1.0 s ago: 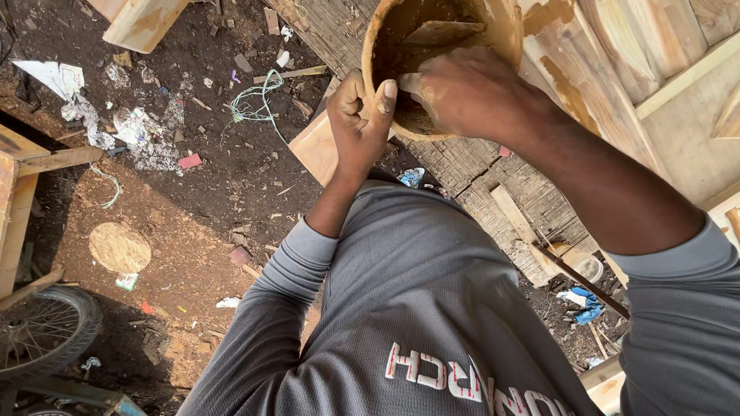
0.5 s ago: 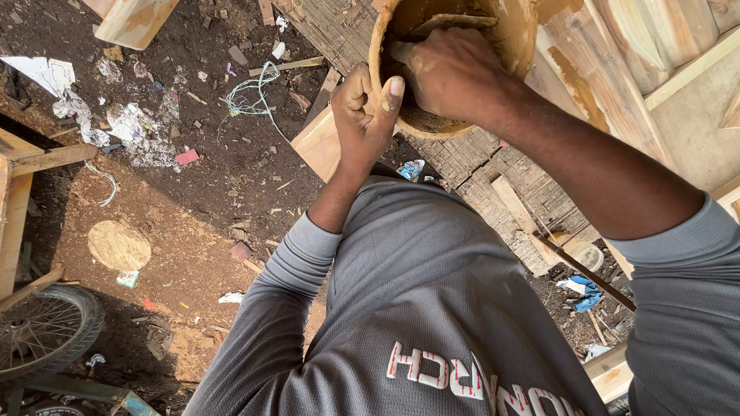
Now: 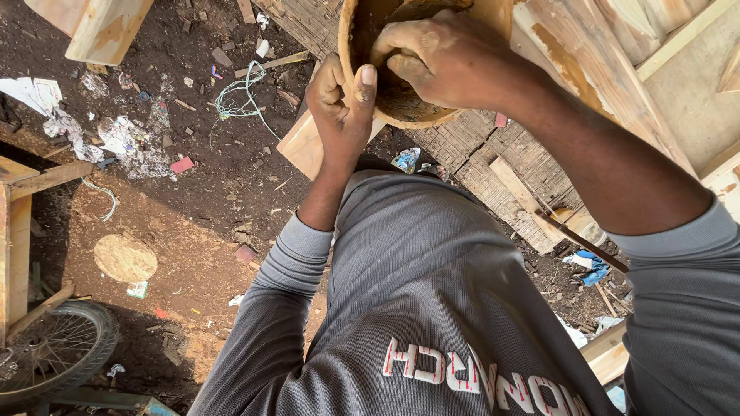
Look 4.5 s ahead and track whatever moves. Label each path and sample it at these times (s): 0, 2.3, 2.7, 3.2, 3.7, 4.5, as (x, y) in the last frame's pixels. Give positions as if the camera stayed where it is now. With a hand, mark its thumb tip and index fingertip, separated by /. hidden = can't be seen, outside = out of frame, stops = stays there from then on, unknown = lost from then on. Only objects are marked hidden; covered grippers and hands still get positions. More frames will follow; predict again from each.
round tub of brown wood filler: (425, 44) (401, 11) (399, 20) stops
left hand: (368, 70)/(352, 97) (345, 36)/(336, 73) stops
right hand: (391, 63)/(381, 57) outside (515, 42)/(503, 25) (499, 57)/(486, 34) (479, 74)/(479, 69) (463, 63)/(469, 33)

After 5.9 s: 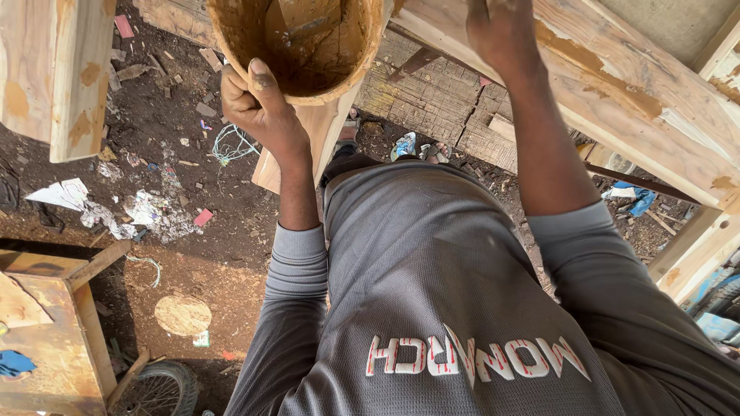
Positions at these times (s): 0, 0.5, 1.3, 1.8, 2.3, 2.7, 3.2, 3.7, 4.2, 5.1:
round tub of brown wood filler: (297, 30) (295, 14) (290, 7) (296, 7) outside outside (348, 29) (381, 41) (373, 46) outside
left hand: (256, 66)/(260, 103) (254, 65)/(259, 103) (259, 59)/(265, 81) (263, 45)/(267, 51) (294, 15)/(291, 27) (314, 30)/(311, 66) (324, 66)/(325, 91) (350, 84)/(336, 108) (340, 81)/(330, 104) (289, 32)/(295, 70)

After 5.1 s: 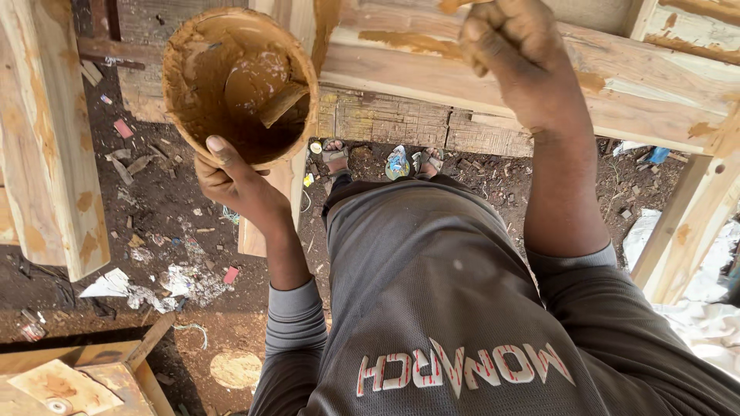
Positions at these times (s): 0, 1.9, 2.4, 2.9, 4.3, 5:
round tub of brown wood filler: (240, 87) (250, 75) stops
left hand: (215, 144)/(234, 167) outside outside outside outside outside
right hand: (470, 27)/(463, 27) outside unknown

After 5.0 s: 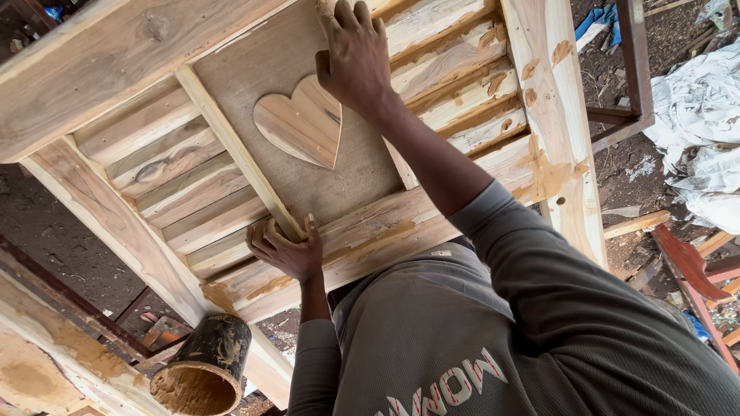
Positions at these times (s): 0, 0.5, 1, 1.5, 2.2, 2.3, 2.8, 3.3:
round tub of brown wood filler: (205, 366) (205, 366) (205, 366) (208, 368) (218, 258) (243, 242) (264, 247) (265, 254)
left hand: (310, 215)/(274, 221) (295, 241)/(261, 243) outside (175, 412)/(190, 414) (194, 313)/(206, 331) (210, 295)/(221, 318) (218, 293)/(225, 306) (221, 313)/(234, 319)
right hand: (332, 56)/(333, 17) (301, 181)/(294, 163) (304, 192)/(299, 185) (312, 201)/(306, 191) (316, 215)/(314, 200) (299, 237)/(299, 220) (268, 300)/(248, 288) (246, 264)/(241, 246)

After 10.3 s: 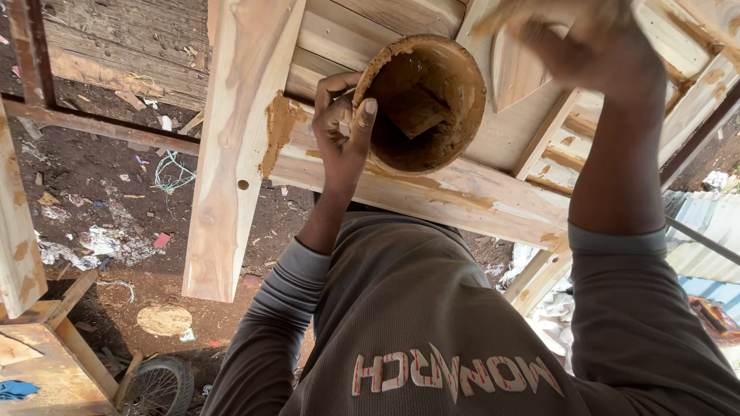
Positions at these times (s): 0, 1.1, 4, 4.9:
right hand: (495, 46)/(480, 61) (463, 174)/(439, 129) (476, 86)/(472, 30) (478, 153)/(442, 130)

